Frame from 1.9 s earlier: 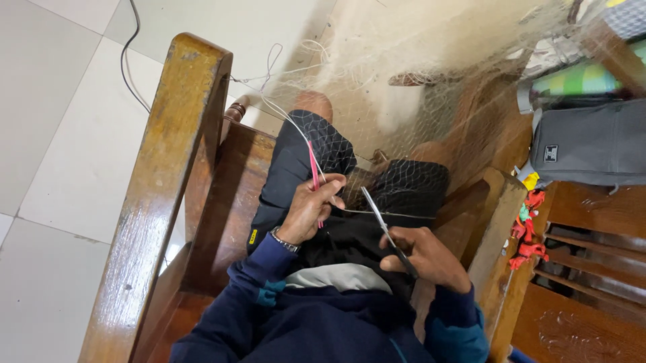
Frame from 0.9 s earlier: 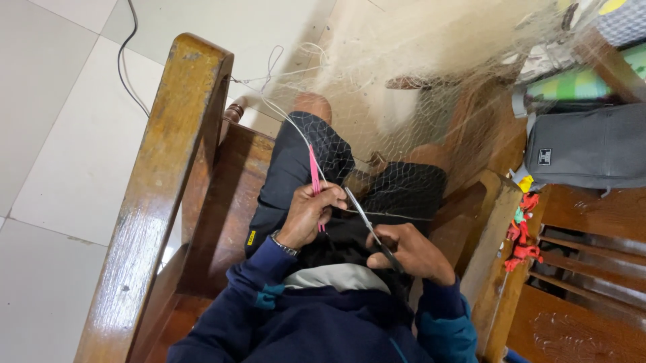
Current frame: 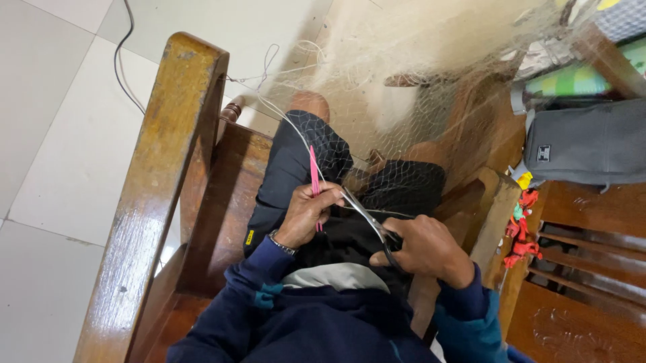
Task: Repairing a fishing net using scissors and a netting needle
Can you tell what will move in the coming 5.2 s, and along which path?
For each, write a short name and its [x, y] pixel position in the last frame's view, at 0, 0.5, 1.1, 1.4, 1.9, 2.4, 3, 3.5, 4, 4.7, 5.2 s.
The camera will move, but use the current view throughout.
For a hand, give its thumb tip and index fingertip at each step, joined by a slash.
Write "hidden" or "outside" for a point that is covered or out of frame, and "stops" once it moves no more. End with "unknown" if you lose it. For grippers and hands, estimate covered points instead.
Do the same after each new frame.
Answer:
black-handled scissors: [376, 227] [369, 220] [371, 217] [390, 223] [361, 241] [368, 231] [375, 223] [368, 225] stops
translucent fishing net: [410, 125] [412, 125] [411, 127] [411, 125] [406, 125] [405, 125] [406, 125] [411, 124] [419, 123] [420, 122] [425, 125]
left hand: [341, 193]/[343, 191] [341, 193]/[344, 194] [342, 194]/[344, 196] [332, 186]/[334, 188] [333, 194]/[328, 195] stops
right hand: [366, 261]/[392, 244] [360, 252]/[383, 235] [366, 239]/[388, 227] [381, 257]/[383, 239] [356, 261]/[348, 261] [354, 261]/[360, 247] [361, 254]/[386, 235] [358, 258]/[380, 240] [358, 257]/[376, 232] [359, 257]/[380, 237] [362, 260]/[381, 240]

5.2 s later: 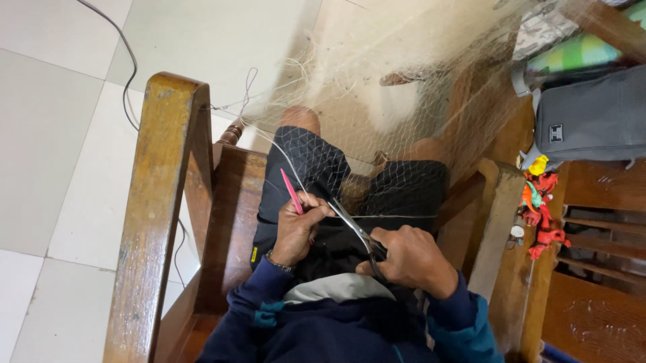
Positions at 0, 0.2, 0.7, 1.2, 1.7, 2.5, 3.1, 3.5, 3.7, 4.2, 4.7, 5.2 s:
black-handled scissors: [361, 234] [362, 235] [362, 234] [372, 233] [361, 228] [357, 225] [362, 221] [362, 223] [358, 222] [361, 219] [359, 223] [354, 220]
translucent fishing net: [406, 127] [406, 126] [406, 126] [402, 127] [402, 128] [401, 127] [401, 127] [402, 127] [399, 127] [394, 128] stops
right hand: [355, 271]/[375, 247] [356, 271]/[377, 248] [369, 267]/[372, 241] [360, 267]/[385, 246] [351, 263]/[376, 240] [375, 249]/[371, 232] [372, 243]/[379, 234] [356, 258]/[382, 237] [355, 258]/[375, 229] [379, 243]/[374, 226] [353, 260]/[378, 233] [353, 255]/[370, 230]

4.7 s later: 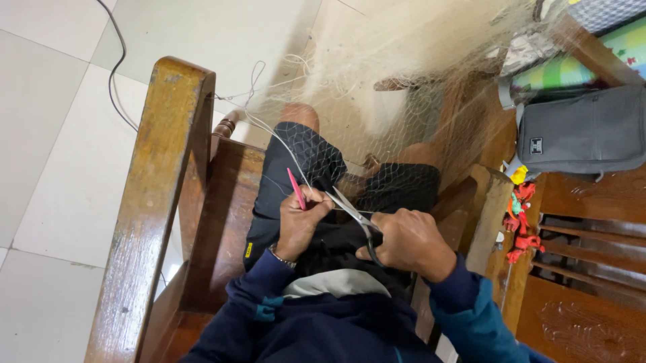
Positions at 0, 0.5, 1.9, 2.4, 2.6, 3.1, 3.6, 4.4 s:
black-handled scissors: [361, 220] [357, 216] [375, 235] [359, 246] [359, 242] [359, 241] [354, 235] [356, 225]
right hand: [355, 255]/[378, 230] [356, 250]/[372, 226] [367, 273]/[377, 255] [351, 278]/[355, 270] [348, 273]/[355, 266] [350, 271]/[354, 265] [344, 260]/[348, 252] [348, 251]/[349, 241]

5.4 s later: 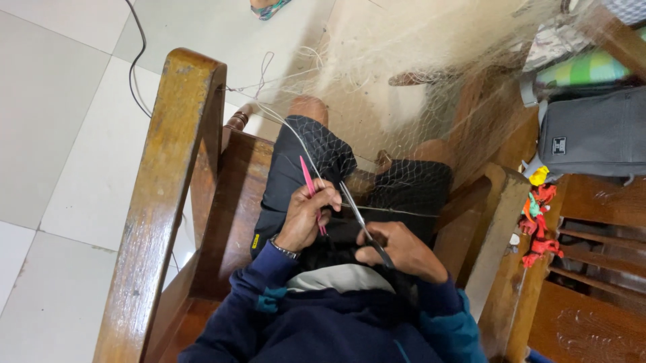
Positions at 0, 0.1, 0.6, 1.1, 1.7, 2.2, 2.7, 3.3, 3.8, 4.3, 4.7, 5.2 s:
black-handled scissors: [364, 229] [373, 239] [378, 205] [356, 233] [350, 221] [350, 220] [371, 237] [356, 238] [371, 238] [363, 238] [366, 236] [375, 236]
pink netting needle: [313, 195] [313, 195] [310, 197] [309, 195] [309, 195] [310, 196] [308, 196] [305, 199] [303, 202] [303, 201] [303, 202] [305, 206]
left hand: [335, 191]/[335, 191] [334, 190]/[334, 191] [332, 193]/[332, 194] [331, 191]/[331, 192] [331, 194]/[331, 193] [331, 195]/[331, 195] [330, 189]/[329, 195] [326, 193]/[326, 197] stops
right hand: [352, 257]/[358, 248] [365, 272]/[371, 262] [356, 233]/[357, 205] [344, 264]/[347, 257] [338, 244]/[338, 242] [337, 242]/[338, 241] [366, 267]/[363, 260] [345, 272]/[356, 266] [359, 267]/[365, 260] [354, 272]/[363, 266] [355, 266]/[359, 261] [362, 262]/[365, 256]

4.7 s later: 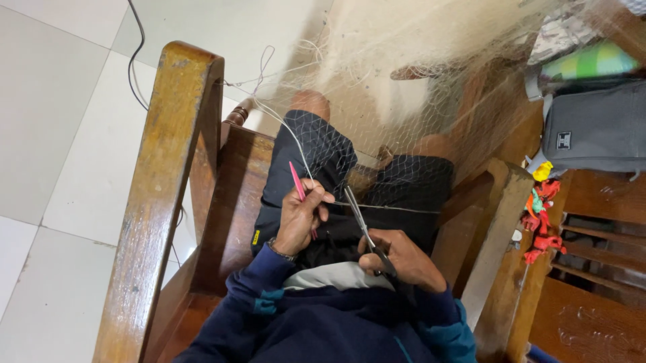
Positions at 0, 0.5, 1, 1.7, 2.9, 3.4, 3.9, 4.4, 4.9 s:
black-handled scissors: [365, 233] [375, 232] [374, 231] [370, 224] [373, 217] [365, 214] [367, 218] [378, 226] [370, 240]
pink netting needle: [303, 198] [305, 202] [310, 198] [317, 196] [319, 196] [316, 196] [316, 196] [306, 194] [306, 200]
left hand: [322, 187]/[323, 191] [321, 192]/[323, 196] [326, 188]/[328, 188] [342, 197]/[343, 194] [342, 199]/[343, 197] [341, 200]/[342, 195] [340, 201]/[342, 199] [327, 187]/[331, 192] [326, 190]/[327, 197]
right hand: [355, 263]/[359, 258] [362, 259]/[365, 253] [360, 261]/[364, 250] [355, 254]/[370, 238] [365, 251]/[385, 226] [359, 242]/[378, 222] [360, 238]/[381, 230] [363, 258]/[375, 250] [366, 271]/[368, 267]

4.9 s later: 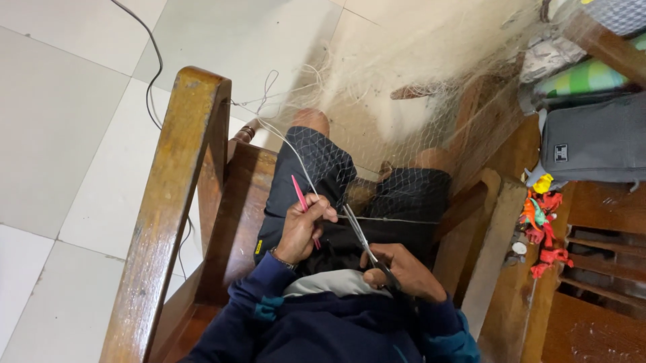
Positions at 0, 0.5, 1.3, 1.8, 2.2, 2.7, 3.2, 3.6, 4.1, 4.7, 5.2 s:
black-handled scissors: [365, 246] [357, 248] [354, 237] [350, 234] [367, 237] [359, 224] [381, 215] [379, 219] [375, 216] stops
pink netting needle: [306, 210] [303, 210] [304, 211] [305, 209] [304, 208] [303, 207] [259, 199] [312, 198] [287, 199] [309, 215] [296, 214]
left hand: [325, 200]/[326, 207] [328, 203]/[327, 204] [330, 205]/[331, 205] [328, 205]/[327, 202] [326, 208]/[326, 201] [324, 196]/[327, 196] [284, 193]/[285, 203] [337, 198]/[341, 179] [309, 191]/[312, 201] [330, 218]/[331, 220] [321, 216]/[320, 203]
right hand: [361, 274]/[365, 273] [347, 277]/[356, 273] [346, 264]/[351, 263] [340, 262]/[350, 253] [354, 271]/[357, 252] [340, 246]/[350, 217] [359, 245]/[364, 218] [356, 247]/[363, 218] [354, 242]/[361, 213] [346, 241]/[355, 212] [351, 239]/[358, 217]

